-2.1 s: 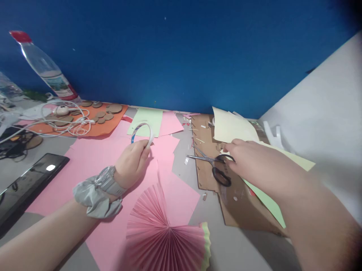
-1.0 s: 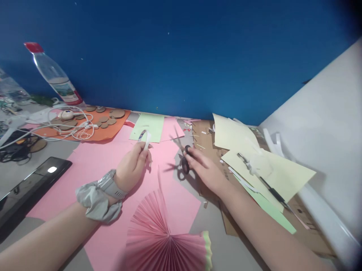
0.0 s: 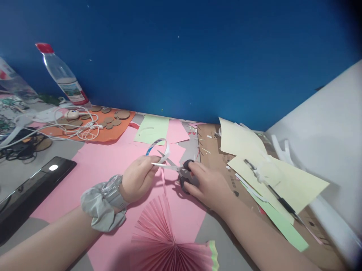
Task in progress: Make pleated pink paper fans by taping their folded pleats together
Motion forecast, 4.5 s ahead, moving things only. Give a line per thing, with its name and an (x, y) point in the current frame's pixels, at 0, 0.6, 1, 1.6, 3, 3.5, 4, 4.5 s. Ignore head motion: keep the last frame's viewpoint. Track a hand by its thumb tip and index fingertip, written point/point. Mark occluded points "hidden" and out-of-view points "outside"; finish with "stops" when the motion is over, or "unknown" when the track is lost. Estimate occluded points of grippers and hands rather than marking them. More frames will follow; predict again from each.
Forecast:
black-handled scissors: (177, 169) (176, 170) (176, 170) (175, 169) (178, 167) (202, 154) (216, 161) (216, 161)
thin tape roll: (157, 152) (157, 153) (156, 153) (157, 152) (146, 151) stops
small white tape piece: hidden hidden hidden hidden (160, 158) (160, 155) (171, 160) (178, 168)
left hand: (155, 166)/(164, 166) (156, 164)/(160, 168) (156, 164)/(162, 164) (156, 164)/(158, 170) (158, 156)/(162, 157) (144, 151)/(158, 157) (139, 158)/(171, 159) (159, 174)/(178, 167)
right hand: (187, 180)/(187, 176) (185, 180)/(188, 178) (185, 180)/(188, 180) (184, 180)/(186, 179) (188, 173)/(189, 165) (213, 160)/(213, 157) (205, 160)/(201, 161) (180, 168)/(183, 174)

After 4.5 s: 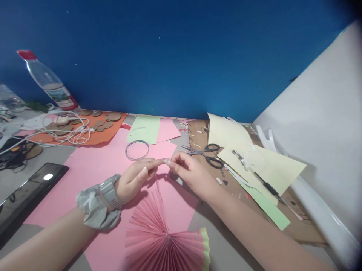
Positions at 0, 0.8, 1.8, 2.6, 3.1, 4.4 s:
pleated pink paper fan: (169, 234) (169, 234) (169, 234) (169, 234) (169, 234) (140, 215)
small white tape piece: (167, 161) (163, 167) (163, 166) (164, 167) (164, 166) (176, 156)
left hand: (148, 168)/(168, 161) (160, 169)/(161, 175) (162, 173)/(164, 178) (163, 172)/(163, 179) (163, 168)/(168, 173) (167, 167)/(163, 169)
right hand: (168, 161)/(172, 167) (172, 161)/(164, 166) (166, 166)/(166, 167) (166, 168)/(168, 171) (169, 166)/(169, 170) (179, 157)/(179, 160)

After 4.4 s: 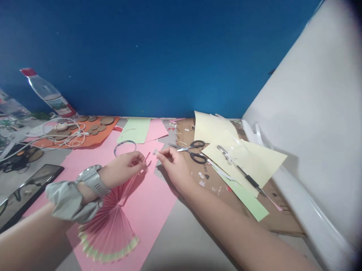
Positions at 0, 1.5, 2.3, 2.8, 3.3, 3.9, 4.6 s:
pleated pink paper fan: (118, 205) (142, 198) stops
left hand: (147, 163)/(146, 166) (156, 162)/(151, 159) (156, 163)/(152, 158) (157, 162)/(153, 158) (157, 161)/(158, 159) (156, 160)/(157, 168) (156, 160)/(156, 170)

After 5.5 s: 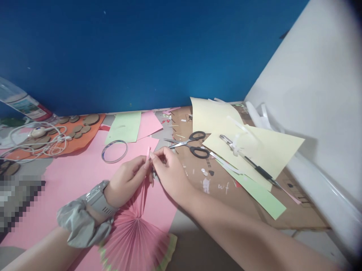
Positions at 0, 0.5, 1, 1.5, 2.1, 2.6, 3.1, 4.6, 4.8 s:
pleated pink paper fan: (137, 218) (138, 219) (141, 220) (139, 219) (138, 218) (138, 222) (137, 224) stops
left hand: (150, 162)/(152, 174) (150, 163)/(152, 173) (150, 164)/(145, 173) (149, 161)/(145, 172) (146, 159)/(144, 171) (147, 164)/(148, 178) stops
right hand: (152, 153)/(154, 160) (151, 155)/(152, 160) (150, 155)/(149, 161) (156, 151)/(145, 156) (155, 153)/(145, 162) stops

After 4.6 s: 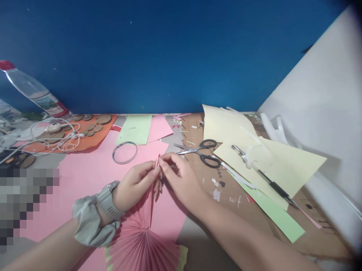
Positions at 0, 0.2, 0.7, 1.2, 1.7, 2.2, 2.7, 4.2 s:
right hand: (161, 160)/(159, 164) (161, 160)/(158, 165) (161, 159)/(159, 167) (161, 158)/(160, 167) (162, 159)/(160, 166) (162, 160)/(161, 167) (163, 158)/(161, 165) (155, 163)/(163, 171)

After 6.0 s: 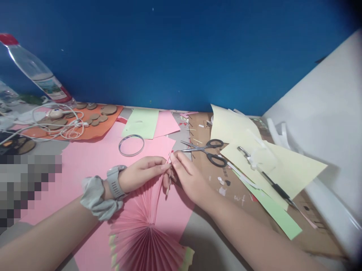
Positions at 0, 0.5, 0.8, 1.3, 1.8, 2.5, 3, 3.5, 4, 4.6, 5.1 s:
pleated pink paper fan: (151, 227) (157, 224) (157, 223) (157, 224) (157, 223) (158, 222) (159, 223) (159, 222) (159, 222) (158, 225) (151, 235)
left hand: (170, 165)/(170, 181) (170, 163)/(168, 174) (170, 163)/(168, 173) (169, 163)/(167, 173) (168, 164)/(168, 174) (170, 163)/(170, 174) (170, 163)/(170, 173) (170, 163)/(171, 171) (170, 163)/(169, 174) (170, 164)/(174, 171) (170, 168)/(176, 191)
right hand: (174, 156)/(176, 171) (177, 159)/(176, 156) (175, 164)/(169, 160) (175, 166)/(170, 163) (172, 164)/(170, 164) (173, 160)/(171, 162) (173, 160)/(171, 162) (178, 157)/(173, 161) (172, 164)/(171, 161) (188, 150)/(184, 149) (174, 155)/(173, 163)

